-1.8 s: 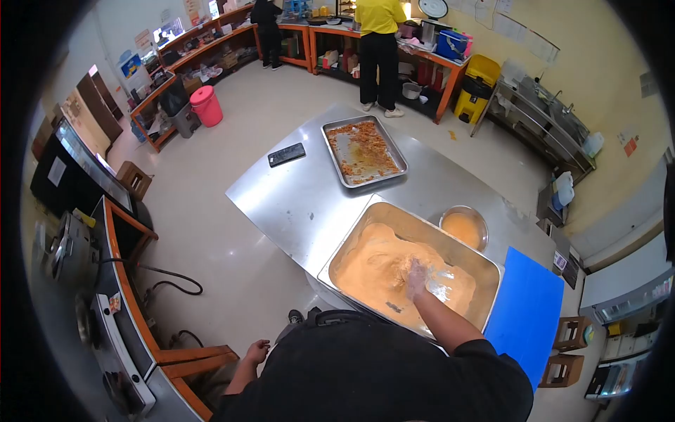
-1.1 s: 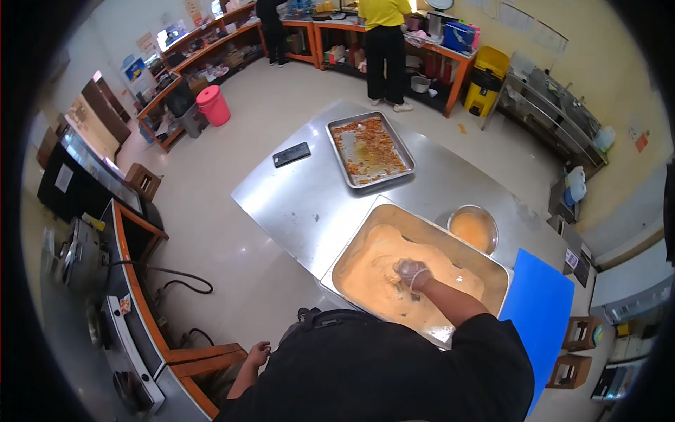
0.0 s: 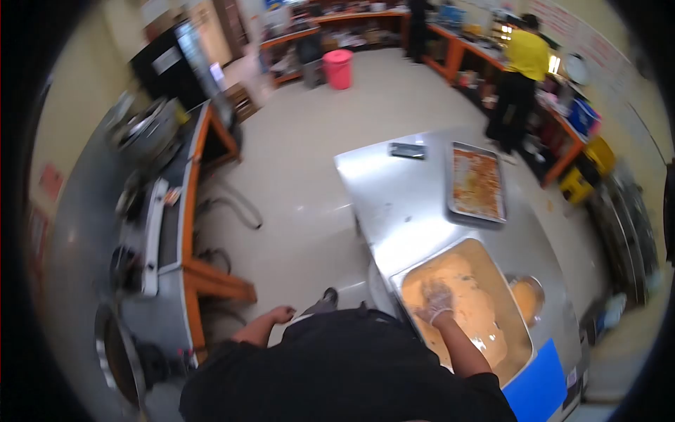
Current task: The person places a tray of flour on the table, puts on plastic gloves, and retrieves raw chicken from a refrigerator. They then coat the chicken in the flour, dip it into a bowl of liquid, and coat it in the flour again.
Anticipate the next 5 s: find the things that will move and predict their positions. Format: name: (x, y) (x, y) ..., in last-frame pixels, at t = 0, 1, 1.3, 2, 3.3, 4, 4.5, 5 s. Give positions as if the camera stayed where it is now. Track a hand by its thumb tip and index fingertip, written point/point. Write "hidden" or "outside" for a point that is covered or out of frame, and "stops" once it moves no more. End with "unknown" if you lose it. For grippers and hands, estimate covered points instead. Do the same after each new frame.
flour-coated chicken piece: (430, 295) (455, 294) (448, 293) (432, 290) (451, 295) (444, 294) (452, 294) (445, 294)
left hand: (291, 315)/(294, 311) (291, 316)/(294, 313) (287, 312)/(289, 307) (275, 335)/(275, 329) (206, 208)/(196, 199) (265, 298)/(258, 286) (200, 219)/(189, 215) (282, 318)/(284, 310)
right hand: (416, 306)/(428, 281) (455, 302)/(462, 288) (439, 293)/(444, 283) (420, 297)/(425, 278) (443, 303)/(456, 286) (453, 275)/(448, 275) (447, 304)/(456, 290) (448, 318)/(459, 304)

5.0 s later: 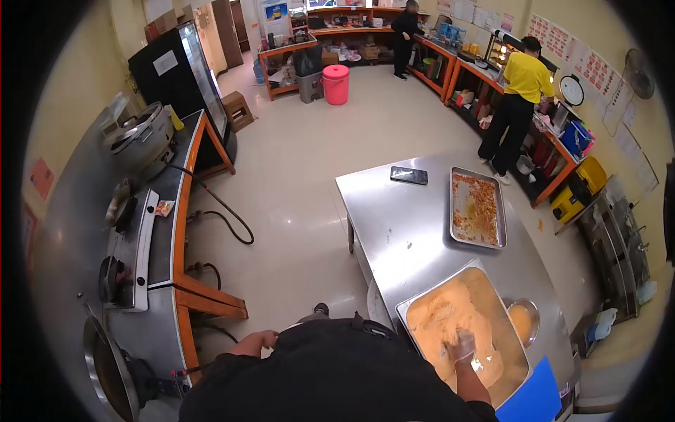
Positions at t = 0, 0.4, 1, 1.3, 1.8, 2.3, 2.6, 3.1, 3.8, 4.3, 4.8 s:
flour-coated chicken piece: (445, 320) (458, 332) (451, 317) (463, 326) (436, 313) (454, 313) (434, 313) (439, 308) (439, 320) stops
left hand: (281, 342)/(281, 333) (276, 312)/(274, 303) (275, 352)/(273, 343) (287, 344)/(287, 335) (288, 342)/(285, 332) (274, 359)/(269, 352) (280, 352)/(276, 345) (279, 348)/(276, 341) (287, 340)/(284, 332) (285, 348)/(280, 340) (282, 346)/(277, 337)
right hand: (449, 342)/(459, 329) (456, 338)/(465, 323) (454, 320)/(459, 316) (458, 323)/(464, 317) (421, 329)/(435, 305) (446, 323)/(447, 310) (419, 322)/(431, 307) (434, 306)/(438, 304) (449, 352)/(458, 336) (457, 334)/(466, 327) (453, 332)/(464, 323)

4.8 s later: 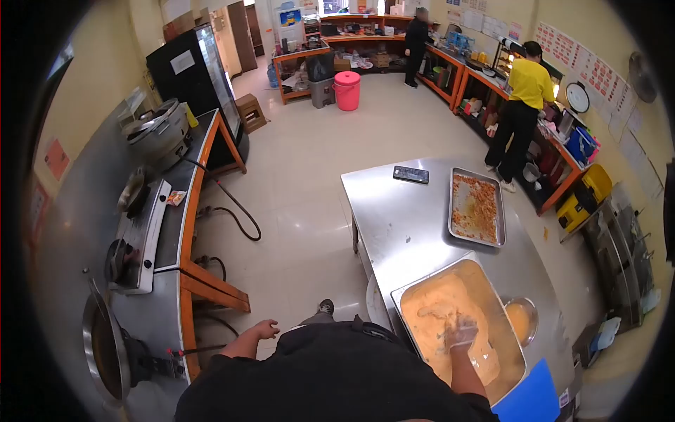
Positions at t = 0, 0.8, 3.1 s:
left hand: (279, 331)/(276, 323) (295, 300)/(295, 294) (194, 190)/(197, 192)
right hand: (448, 325)/(460, 316) (432, 314)/(442, 300) (411, 285)/(422, 283)

